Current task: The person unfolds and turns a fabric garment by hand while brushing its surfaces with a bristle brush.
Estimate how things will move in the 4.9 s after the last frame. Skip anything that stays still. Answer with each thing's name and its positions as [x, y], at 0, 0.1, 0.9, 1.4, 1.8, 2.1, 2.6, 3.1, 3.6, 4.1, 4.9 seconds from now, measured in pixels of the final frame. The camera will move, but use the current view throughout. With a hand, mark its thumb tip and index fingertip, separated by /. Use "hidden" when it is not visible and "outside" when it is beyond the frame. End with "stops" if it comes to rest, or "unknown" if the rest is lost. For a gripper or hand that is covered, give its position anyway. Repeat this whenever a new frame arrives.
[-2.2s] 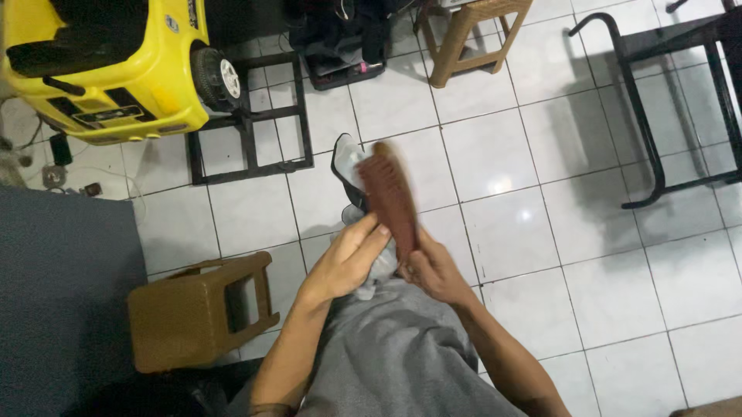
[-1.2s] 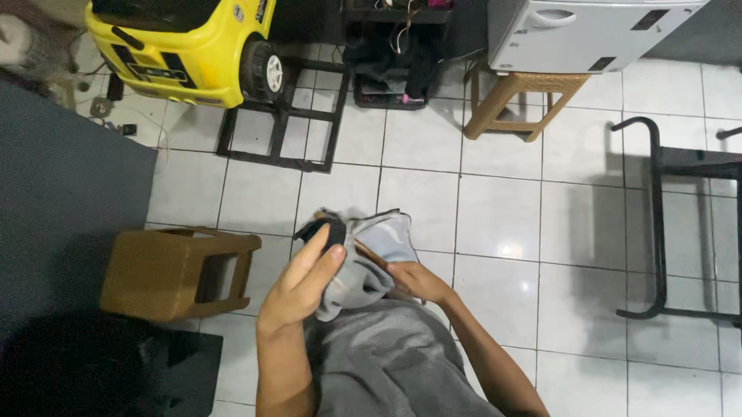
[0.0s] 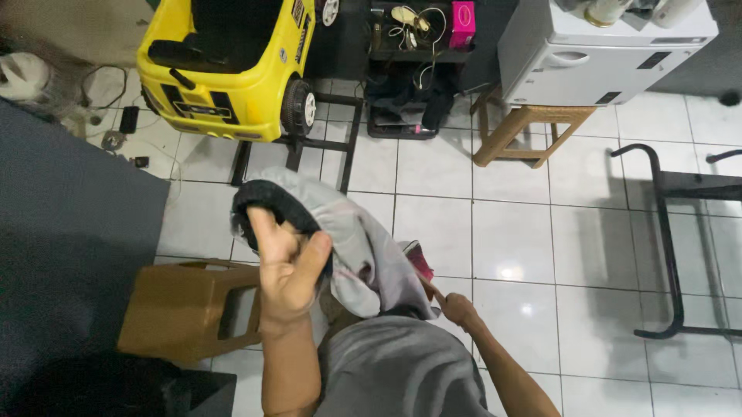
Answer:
gray fabric garment with black elastic band: [342, 243] [346, 220] [307, 189] [341, 178] [318, 183] [336, 173] [316, 171] [357, 163] [325, 172] [319, 173] [326, 165]
wooden brush with reddish bristles: [431, 290] [422, 225] [415, 265] [416, 262] [417, 258] [462, 174] [420, 274] [387, 269] [379, 276] [373, 282] [370, 264]
left hand: [325, 235]/[290, 187] [350, 224]/[330, 183] [335, 196]/[328, 157] [370, 188]/[365, 135] [365, 193]/[361, 165] [398, 189]/[390, 147] [371, 165]/[310, 99] [419, 173]/[404, 146] [382, 164]/[326, 117] [374, 159]/[303, 125] [392, 160]/[367, 154]
right hand: [432, 287]/[443, 302] [441, 258]/[435, 279] [413, 263]/[420, 284] [375, 286]/[373, 268] [418, 257]/[420, 278] [443, 249]/[419, 265] [422, 282]/[435, 298] [395, 258]/[398, 288] [439, 263]/[434, 282] [384, 281]/[386, 293] [391, 271]/[392, 294]

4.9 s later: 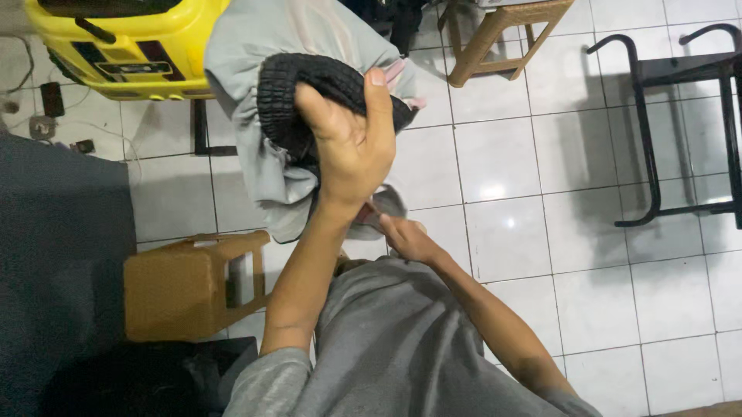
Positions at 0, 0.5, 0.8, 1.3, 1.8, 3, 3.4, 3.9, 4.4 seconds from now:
gray fabric garment with black elastic band: [307, 104] [318, 122] [354, 118] [333, 151] [332, 189] [348, 200] [344, 158] [322, 151] [316, 129]
wooden brush with reddish bristles: [369, 211] [451, 106] [441, 120] [427, 139] hidden [416, 131] [417, 121] [419, 107] hidden
left hand: [387, 83]/[355, 80] [372, 137]/[301, 73] [390, 157]/[347, 82] [357, 148]/[308, 88] [351, 194]/[350, 139] [330, 192]/[316, 140] [385, 176]/[384, 142] [371, 169]/[333, 112] [335, 133]/[234, 78]
right hand: [393, 213]/[397, 236] [464, 172]/[449, 196] [380, 209]/[380, 196] [443, 181]/[434, 205] [390, 224]/[394, 223] [440, 180]/[430, 204] [368, 232]/[368, 208] [446, 166]/[440, 197] [405, 251]/[411, 254]

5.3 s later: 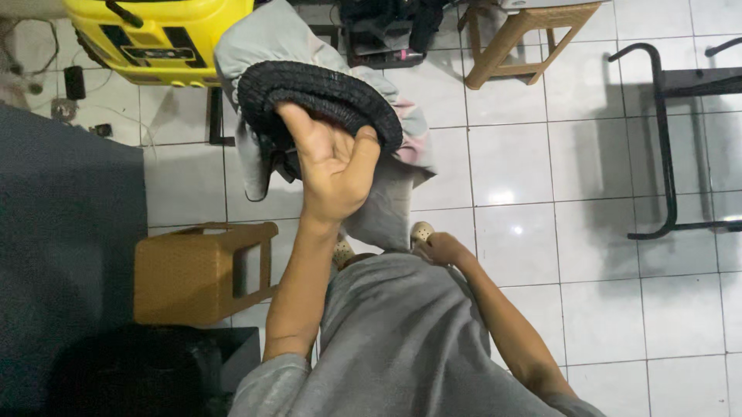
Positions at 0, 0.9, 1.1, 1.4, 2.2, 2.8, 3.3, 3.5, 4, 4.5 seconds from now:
gray fabric garment with black elastic band: [336, 116] [372, 228] [381, 228] [400, 210] [379, 192] [411, 171] [384, 184] [398, 181] [361, 183] [385, 141]
wooden brush with reddish bristles: hidden [368, 180] [401, 157] [467, 123] [416, 247] [404, 100] [419, 163] [493, 141] [430, 228] [406, 132]
left hand: [370, 137]/[292, 78] [356, 218]/[358, 222] [394, 250]/[393, 216] [404, 218]/[402, 207] [366, 150]/[386, 126] [426, 168]/[432, 149] [400, 186]/[361, 118] [423, 201]/[400, 169] [354, 176]/[292, 113] [399, 163]/[370, 119]
right hand: [411, 249]/[430, 256] [417, 226]/[418, 217] [413, 238]/[406, 219] [435, 214]/[446, 193] [418, 243]/[429, 253] [419, 212]/[402, 220] [446, 203]/[444, 230] [473, 206]/[451, 233] [430, 239]/[444, 245] [417, 216]/[407, 229]

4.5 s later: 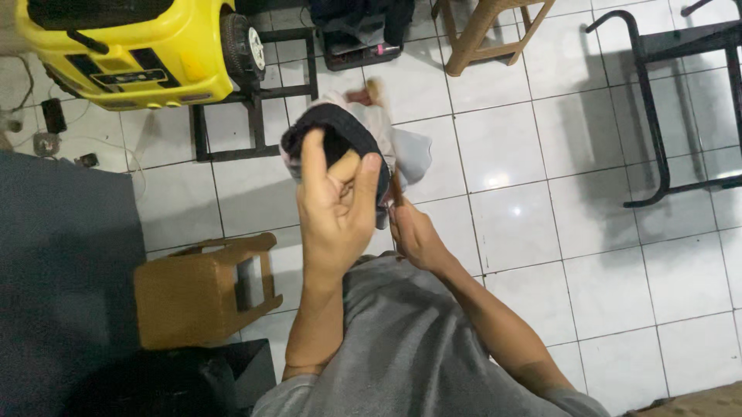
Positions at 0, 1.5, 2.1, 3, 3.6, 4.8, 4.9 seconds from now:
gray fabric garment with black elastic band: [354, 141] [303, 136] [300, 145] [331, 144] [298, 142] [403, 116] [409, 120]
wooden brush with reddish bristles: [383, 127] [417, 107] [401, 138] [448, 101] [411, 205] [475, 108] [436, 114]
left hand: [370, 162]/[335, 121] [338, 142]/[279, 114] [305, 150]/[228, 130] [322, 133]/[267, 92] [287, 116]/[238, 50] [431, 161]/[401, 69] [436, 155]/[403, 59]
right hand: [404, 211]/[396, 225] [415, 196]/[401, 217] [420, 190]/[419, 206] [449, 175]/[433, 200] [430, 227]/[436, 234] [448, 193]/[427, 212] [410, 216]/[396, 222]

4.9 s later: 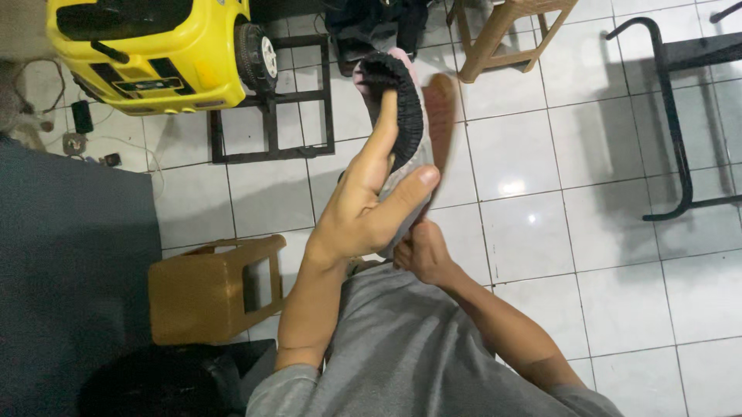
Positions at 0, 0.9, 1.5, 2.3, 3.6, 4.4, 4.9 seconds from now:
gray fabric garment with black elastic band: [403, 139] [438, 159] [377, 184] [388, 189] [391, 228] [409, 202] [325, 234]
wooden brush with reddish bristles: [441, 127] [476, 72] [431, 175] hidden [442, 165] [475, 124] [443, 121]
left hand: [428, 174]/[399, 80] [460, 219]/[443, 119] [386, 221]/[375, 122] [399, 233]/[389, 136] [404, 220]/[458, 207] [416, 181]/[444, 161] [337, 168]/[346, 170]
right hand: [411, 228]/[398, 233] [407, 223]/[416, 196] [448, 194]/[444, 216] [422, 237]/[421, 235] [484, 189]/[478, 216] [471, 188]/[458, 180] [408, 246]/[409, 237]

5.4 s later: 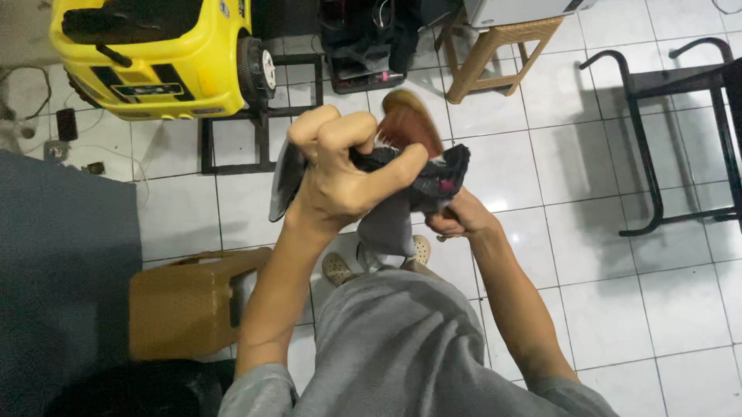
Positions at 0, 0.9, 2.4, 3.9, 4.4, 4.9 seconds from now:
gray fabric garment with black elastic band: [388, 197] [371, 182] [365, 139] [374, 221] [377, 211] [379, 216]
wooden brush with reddish bristles: [409, 125] [446, 125] hidden [466, 156] [439, 245] [520, 153]
left hand: [404, 160]/[424, 158] [384, 141]/[393, 141] [344, 131]/[325, 76] [295, 212]/[293, 190] [330, 293]/[325, 295] [286, 191]/[280, 163]
right hand: [442, 180]/[435, 211] [442, 200]/[423, 225] [414, 242]/[425, 255] [477, 204]/[474, 189] [469, 281]/[462, 261] [501, 196]/[507, 173]

